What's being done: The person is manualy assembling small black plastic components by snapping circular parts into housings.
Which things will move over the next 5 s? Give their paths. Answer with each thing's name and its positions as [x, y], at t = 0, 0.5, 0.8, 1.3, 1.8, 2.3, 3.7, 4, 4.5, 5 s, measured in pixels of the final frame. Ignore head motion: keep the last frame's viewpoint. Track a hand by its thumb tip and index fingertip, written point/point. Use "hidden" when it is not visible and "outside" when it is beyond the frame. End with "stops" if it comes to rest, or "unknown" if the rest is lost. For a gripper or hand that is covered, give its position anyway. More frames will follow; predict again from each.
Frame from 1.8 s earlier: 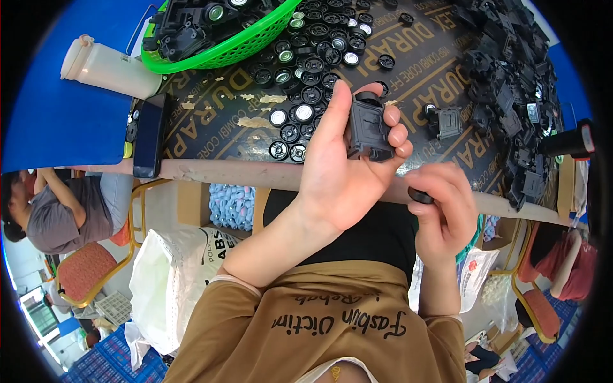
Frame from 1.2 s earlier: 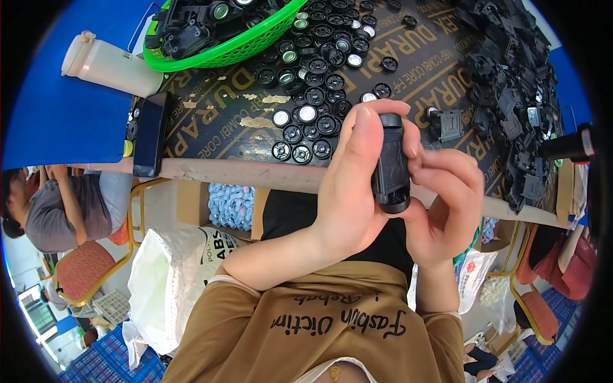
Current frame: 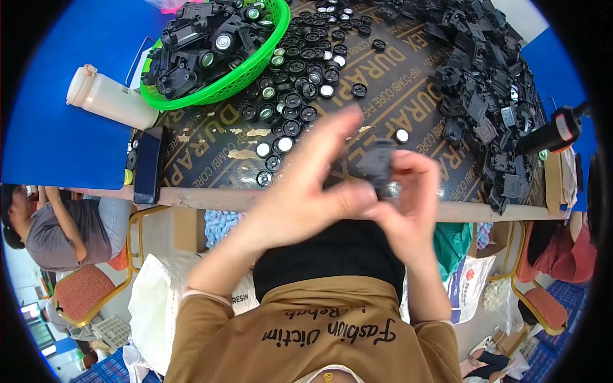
green plastic basket: [215, 50] [215, 50] [215, 50] [215, 50] [215, 50] [215, 50] [215, 50] [215, 50] [213, 49] [230, 25]
black plastic housing: [372, 165] [329, 177] [328, 177] [346, 195] [359, 219] [362, 219] [357, 187] [346, 175] hidden hidden
small black wheel: [401, 136] [382, 125] [367, 118] [390, 185] [384, 215] [377, 214] [347, 154] [336, 152] hidden hidden
small black wheel: [352, 117] [352, 117] [357, 122] [374, 148] [400, 195] [383, 197] [354, 219] [346, 203] hidden hidden
left hand: [367, 192]/[354, 122] [315, 179]/[344, 148] [340, 205]/[340, 151] [374, 228]/[359, 164] [376, 244]/[375, 190] [373, 237]/[376, 190] [319, 155]/[361, 140] [337, 167]/[353, 136] [253, 6]/outside [204, 171]/[211, 154]
right hand: [360, 206]/[396, 159] [385, 137]/[379, 113] [377, 123]/[363, 104] [395, 176]/[388, 168] [382, 227]/[392, 191] [371, 220]/[374, 192] [358, 210]/[381, 187] [347, 204]/[375, 161] [287, 17]/[291, 27] [324, 11]/[318, 10]

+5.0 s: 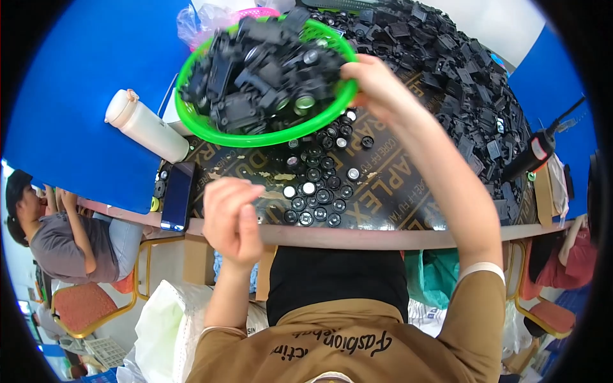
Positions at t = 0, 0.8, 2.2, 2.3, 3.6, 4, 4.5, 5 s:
green plastic basket: [266, 81] [479, 323] [471, 277] [471, 279] [382, 82] [430, 65] [425, 74] [439, 85]
pile of small black wheels: [321, 172] [321, 172] [321, 172] [321, 172] [321, 172] [321, 172] [308, 133] [322, 158]
left hand: [250, 202]/[256, 189] [428, 243]/[431, 243] [429, 267]/[435, 252] [430, 267]/[436, 252] [242, 102]/[249, 86] [238, 59]/[221, 63] [281, 57]/[275, 51] [377, 112]/[384, 100]
right hand: [338, 71]/[333, 69] [520, 323]/[523, 296] [499, 288]/[503, 274] [508, 298]/[515, 281] [473, 127]/[478, 119] [510, 142]/[517, 137] [507, 140]/[514, 133] [515, 148]/[523, 134]

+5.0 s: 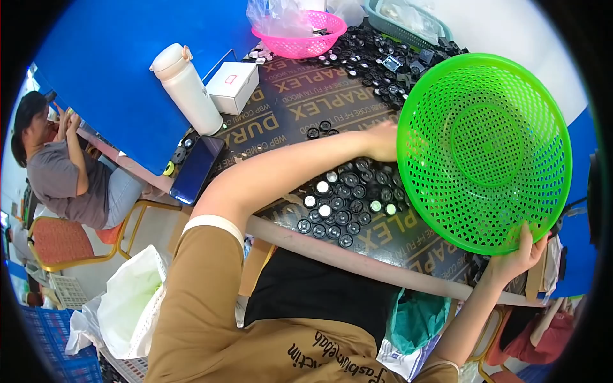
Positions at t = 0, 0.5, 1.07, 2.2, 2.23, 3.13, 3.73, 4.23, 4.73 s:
green plastic basket: [484, 153] [485, 154] [479, 156] [506, 202] [507, 202] [418, 56] [304, 95] [300, 104] [300, 104]
pile of small black wheels: [354, 182] [353, 182] [353, 182] [371, 173] [371, 173] [403, 194] [395, 209] [412, 186] [412, 186]
left hand: [416, 155]/[424, 145] [347, 62]/[328, 50] [374, 56]/[355, 42] [327, 172]/[311, 133] [336, 181]/[321, 138] [411, 111]/[405, 101] [450, 160]/[451, 131] [358, 252]/[367, 192] [361, 247]/[364, 189]
right hand: [526, 227]/[536, 217] [528, 226]/[537, 218] [527, 219]/[541, 212] [535, 271]/[544, 256] [534, 273]/[544, 258] [479, 71]/[480, 71] [359, 84]/[359, 92] [470, 270]/[474, 260] [458, 257]/[495, 247]

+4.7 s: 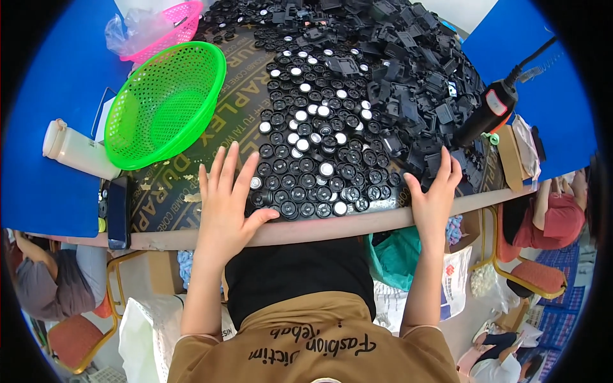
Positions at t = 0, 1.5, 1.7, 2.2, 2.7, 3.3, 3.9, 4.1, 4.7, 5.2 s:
black plastic housing: hidden [299, 194] [295, 202] [286, 196] [235, 208] [280, 224] [289, 210] [289, 224] [303, 246] [272, 192]
bunch of black plastic housings: hidden [331, 208] [329, 217] [340, 186] [423, 169] hidden hidden hidden hidden hidden
small black wheel: hidden hidden hidden hidden hidden [329, 169] [328, 195] [313, 212] [319, 233] [266, 170]
small black wheel: hidden hidden hidden hidden hidden hidden [343, 185] [329, 204] [331, 213] [329, 183]
left hand: [281, 213]/[254, 154] [315, 214]/[308, 177] [312, 215]/[307, 185] [296, 192]/[296, 154] [197, 189]/[244, 169] [290, 245]/[285, 201] [312, 231]/[291, 181] [312, 244]/[295, 191] [318, 259]/[312, 215] [246, 180]/[271, 145]
right hand: [408, 175]/[447, 148] [318, 228]/[294, 202] [322, 235]/[301, 211] [346, 204]/[355, 177] [423, 174]/[436, 156] [336, 176]/[336, 160] [331, 190]/[317, 175] [321, 212]/[303, 198] [315, 241]/[303, 214] [339, 161]/[311, 173]

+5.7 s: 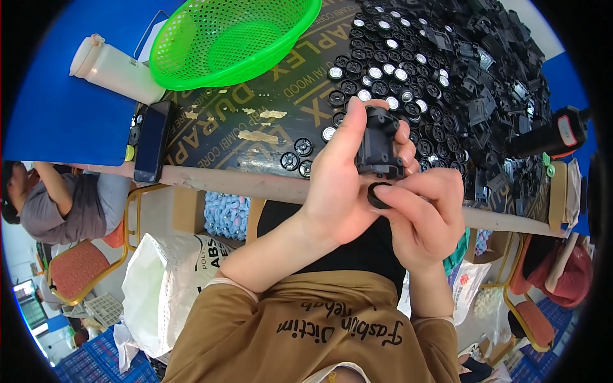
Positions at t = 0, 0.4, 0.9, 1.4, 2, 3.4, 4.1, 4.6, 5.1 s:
black plastic housing: [377, 146] [387, 169] outside [261, 38] stops
black plastic housing: hidden hidden hidden [510, 177] [366, 181] [355, 155] [388, 154] [372, 168] [307, 108]
small black wheel: [379, 114] [386, 129] hidden hidden hidden hidden hidden hidden hidden
small black wheel: [379, 195] [387, 207] hidden hidden hidden hidden hidden hidden hidden
small black wheel: hidden hidden hidden hidden [414, 140] [374, 145] [395, 120] [372, 130] hidden
small black wheel: hidden hidden hidden hidden hidden [447, 124] [386, 194] [383, 204] hidden
left hand: [347, 98]/[387, 109] [358, 122]/[389, 114] outside [382, 189]/[397, 163] [394, 217]/[393, 149] [372, 163]/[380, 118] [365, 107]/[403, 116] [348, 135]/[377, 112] outside
right hand: [385, 201]/[384, 189] [390, 194]/[407, 177] [491, 180]/[501, 163] [514, 191]/[519, 183] [427, 152]/[429, 131] [449, 131]/[450, 118] [380, 208]/[392, 195] [366, 204]/[411, 170] [459, 173]/[468, 147]

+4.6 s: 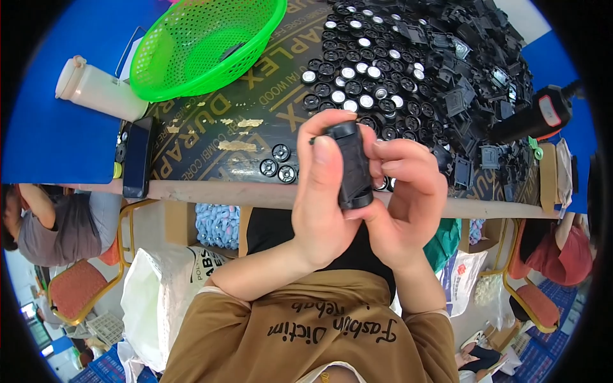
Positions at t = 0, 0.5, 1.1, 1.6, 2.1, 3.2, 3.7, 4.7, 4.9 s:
black plastic housing: [351, 167] [281, 113] [202, 64] stops
black plastic housing: [441, 157] [443, 158] [358, 144] [336, 153] [348, 154] [364, 201] [364, 195] [362, 165] [364, 167]
small black wheel: hidden hidden hidden [397, 110] [409, 105] [392, 198] [385, 188] [361, 122] [355, 127]
small black wheel: hidden hidden hidden hidden [430, 109] [427, 175] [416, 173] [369, 200] [368, 202]
left hand: [314, 137]/[345, 111] [261, 7]/outside [368, 161]/[333, 91] [359, 177]/[345, 119] [373, 183]/[363, 125] [378, 216]/[391, 157] [384, 212]/[391, 152] [331, 110]/[373, 114] [323, 123]/[363, 116]
right hand: [342, 203]/[384, 165] [441, 164]/[449, 137] [395, 159]/[399, 156] [403, 114]/[398, 99] [420, 110]/[410, 89] [393, 192]/[389, 157] [389, 177]/[379, 163] [369, 196]/[384, 180] [364, 186]/[375, 161]

